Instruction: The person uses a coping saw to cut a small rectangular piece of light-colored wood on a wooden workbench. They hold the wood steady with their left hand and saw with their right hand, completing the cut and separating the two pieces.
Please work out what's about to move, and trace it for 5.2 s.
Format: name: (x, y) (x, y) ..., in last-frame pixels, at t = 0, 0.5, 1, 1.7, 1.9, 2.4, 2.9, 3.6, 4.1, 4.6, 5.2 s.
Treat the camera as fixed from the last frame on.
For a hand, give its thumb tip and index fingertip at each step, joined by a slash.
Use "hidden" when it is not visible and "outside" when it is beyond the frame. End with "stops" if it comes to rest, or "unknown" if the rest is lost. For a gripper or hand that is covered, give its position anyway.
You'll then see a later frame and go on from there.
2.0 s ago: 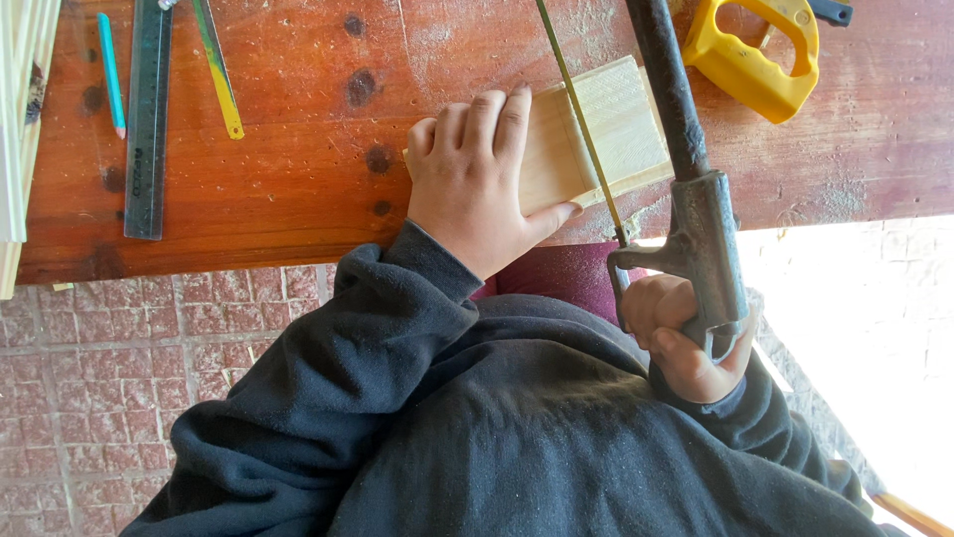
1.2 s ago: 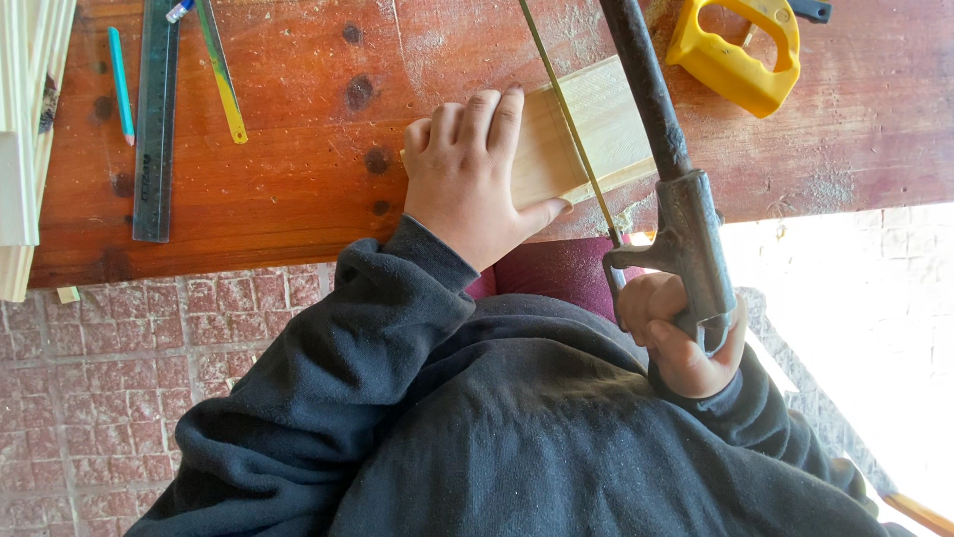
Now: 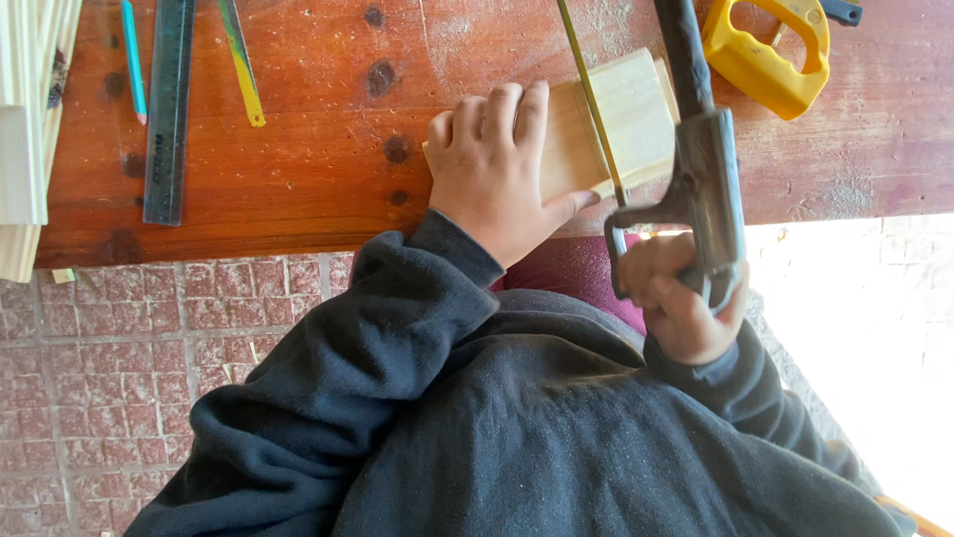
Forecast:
gray metal hacksaw: (690, 78) (698, 158) (704, 154) (702, 173) (697, 142) (705, 141) (711, 156) (710, 153) (712, 121) (699, 124) (686, 68)
right hand: (657, 279)/(658, 295) (679, 345)/(682, 350) (684, 342)/(687, 347) (667, 348)/(671, 355) (663, 323)/(667, 332) (671, 327)/(670, 332) (683, 340)/(681, 350) (681, 333)/(681, 345) (678, 323)/(674, 331) (684, 319)/(685, 330) (662, 274)/(658, 291)

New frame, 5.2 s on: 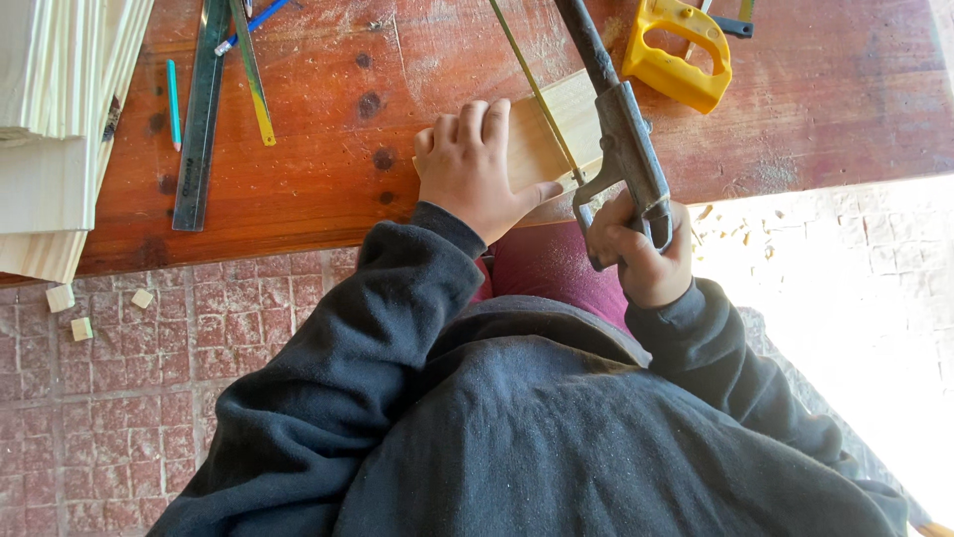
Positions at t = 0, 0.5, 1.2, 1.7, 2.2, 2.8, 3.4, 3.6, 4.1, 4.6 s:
gray metal hacksaw: (598, 63) (652, 158) (606, 72) (652, 162) (609, 90) (594, 89) (725, 45) (734, 41) (722, 65) (712, 97)
small light-colored wood piece: (529, 143) (531, 146) (527, 145) (529, 145) (528, 147) (528, 152) (535, 142) (542, 140) (546, 150) (534, 163)
left hand: (560, 188)/(499, 107) (557, 187)/(498, 109) (555, 189)/(500, 104) (555, 185)/(496, 108) (548, 197)/(500, 105) (540, 201)/(501, 108) (528, 179)/(527, 69) (534, 143)/(531, 71) (540, 122)/(531, 108) (510, 153)/(503, 113)
right hand: (608, 230)/(609, 248) (662, 319)/(665, 333) (622, 243)/(629, 259) (663, 320)/(665, 334) (623, 260)/(623, 280) (607, 262)/(612, 283) (676, 264)/(679, 274) (685, 265)/(687, 275) (691, 299)/(691, 305) (683, 310)/(687, 319)

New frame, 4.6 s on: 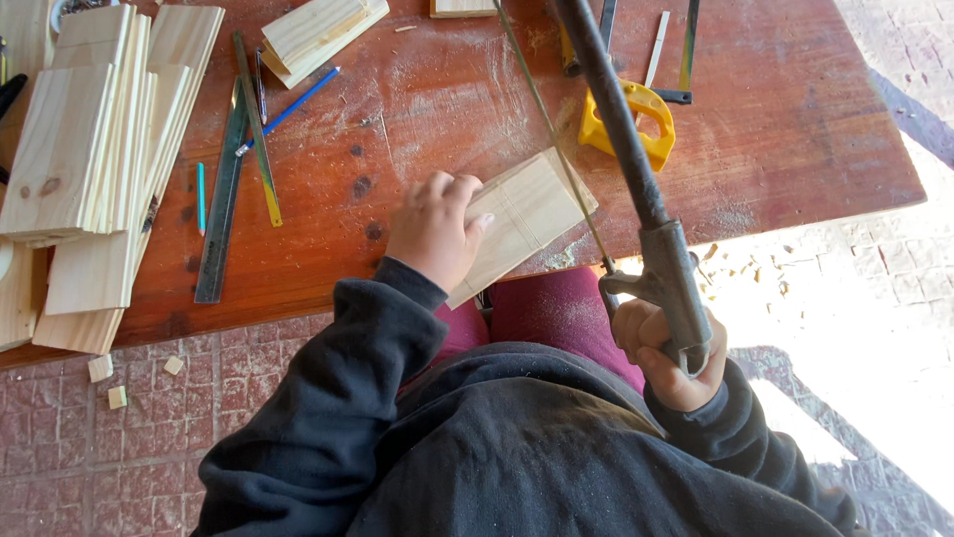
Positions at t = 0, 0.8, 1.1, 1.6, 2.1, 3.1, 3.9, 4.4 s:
gray metal hacksaw: (635, 167) (557, 203) (559, 198) (555, 180) (581, 213) (553, 166) (558, 170) (592, 233)
left hand: (482, 220)/(472, 187) (509, 267)/(471, 179) (512, 270)/(470, 179) (515, 263)/(470, 181) (515, 268)/(472, 184) (524, 267)/(477, 188) stops
right hand: (636, 355)/(643, 363) (600, 366)/(602, 374) (597, 358)/(601, 370) (586, 336)/(589, 348) (617, 375)/(619, 396) (584, 316)/(587, 334) (585, 316)/(585, 330) (628, 393)/(630, 403)

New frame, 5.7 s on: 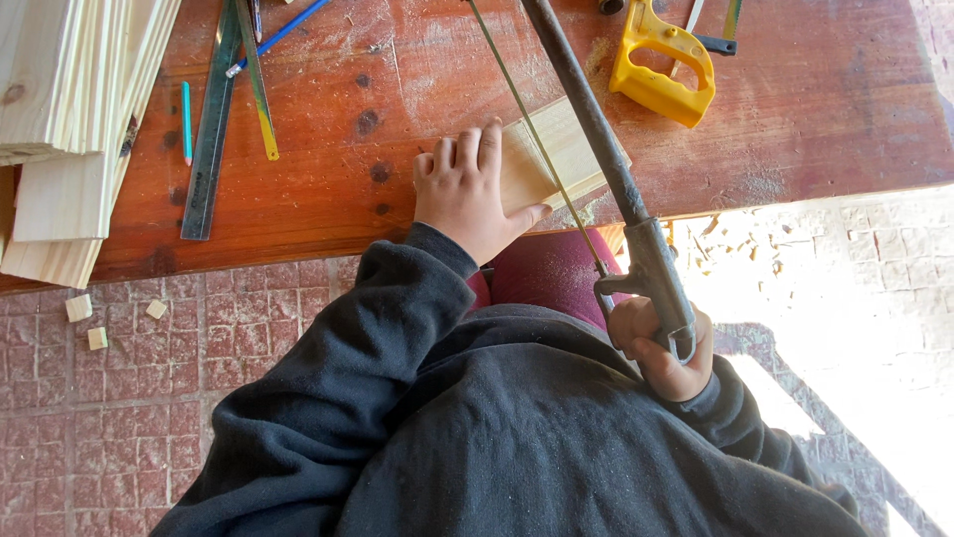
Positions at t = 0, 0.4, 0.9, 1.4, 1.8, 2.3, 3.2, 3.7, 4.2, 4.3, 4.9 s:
gray metal hacksaw: (617, 176) (617, 171) (614, 151) (625, 164) (596, 131) (607, 125) (599, 136) (625, 214) (615, 147) (629, 173) (638, 187)
right hand: (634, 347)/(637, 354) (633, 335)/(632, 342) (625, 317)/(627, 327) (641, 340)/(639, 354) (614, 301)/(614, 313) (601, 307)/(598, 316) (597, 312)/(593, 324) (645, 398)/(644, 407) (626, 317)/(621, 333) (639, 344)/(632, 359) (653, 357)/(649, 369)

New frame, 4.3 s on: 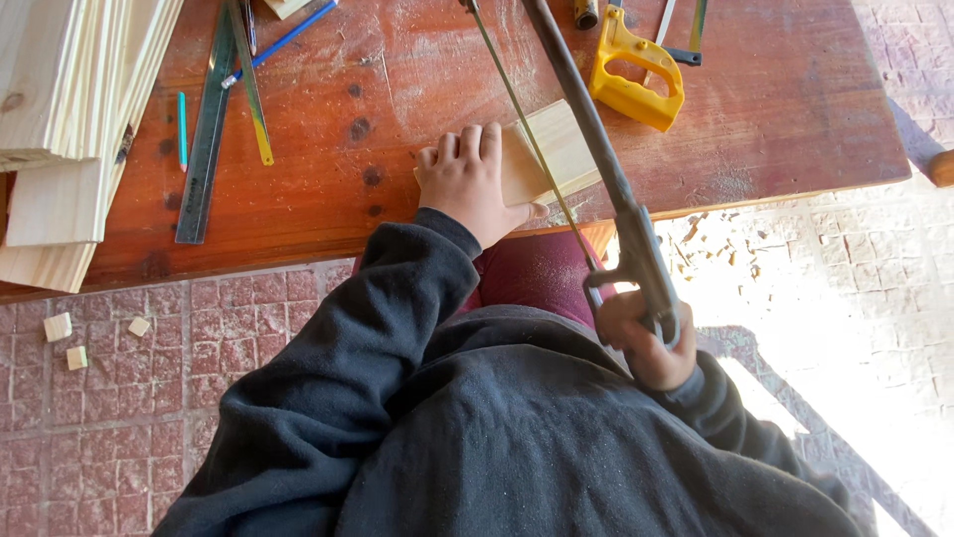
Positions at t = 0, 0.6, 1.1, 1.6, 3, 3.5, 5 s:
gray metal hacksaw: (610, 167) (618, 181) (621, 182) (582, 124) (588, 125) (574, 120) (599, 154)
right hand: (625, 327)/(619, 343) (638, 339)/(635, 352) (641, 331)/(639, 340) (596, 274)/(596, 294) (614, 276)/(613, 296) (594, 268)/(595, 290) (628, 302)/(628, 316)

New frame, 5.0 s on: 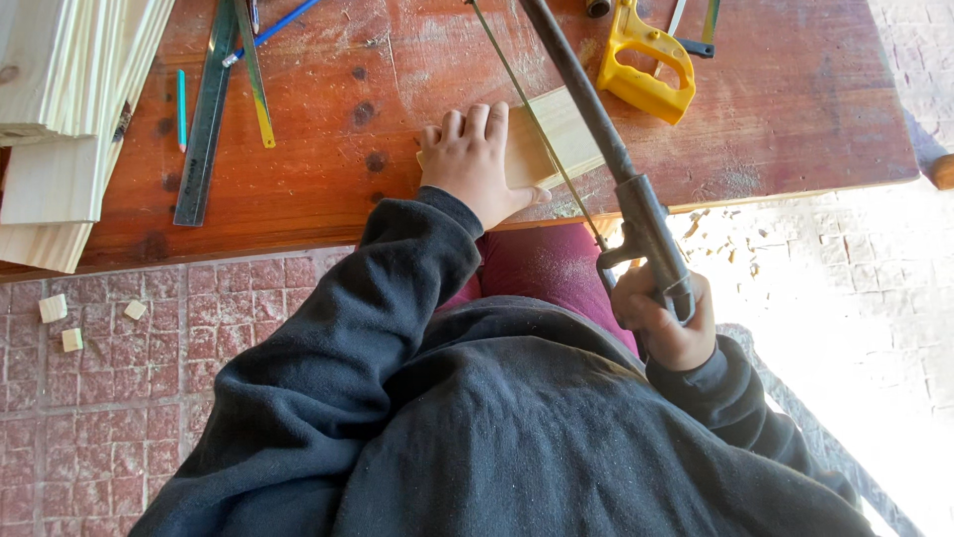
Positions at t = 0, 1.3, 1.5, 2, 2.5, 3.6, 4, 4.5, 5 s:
gray metal hacksaw: (611, 146) (618, 157) (602, 112) (600, 114) (629, 164) (622, 155) (569, 88) (593, 104) (641, 174)
left hand: (546, 197)/(498, 105) (544, 196)/(498, 108) (544, 198)/(497, 108) (531, 199)/(499, 109) (531, 191)/(496, 107) (527, 190)/(494, 110) (533, 199)/(496, 112) (539, 199)/(492, 112) (544, 193)/(493, 105)
right hand: (635, 297)/(634, 311) (630, 302)/(628, 318) (609, 263)/(615, 282) (611, 264)/(612, 289) (649, 322)/(650, 344) (641, 303)/(641, 326) (589, 235)/(592, 260) (607, 252)/(609, 278) (662, 326)/(665, 349)

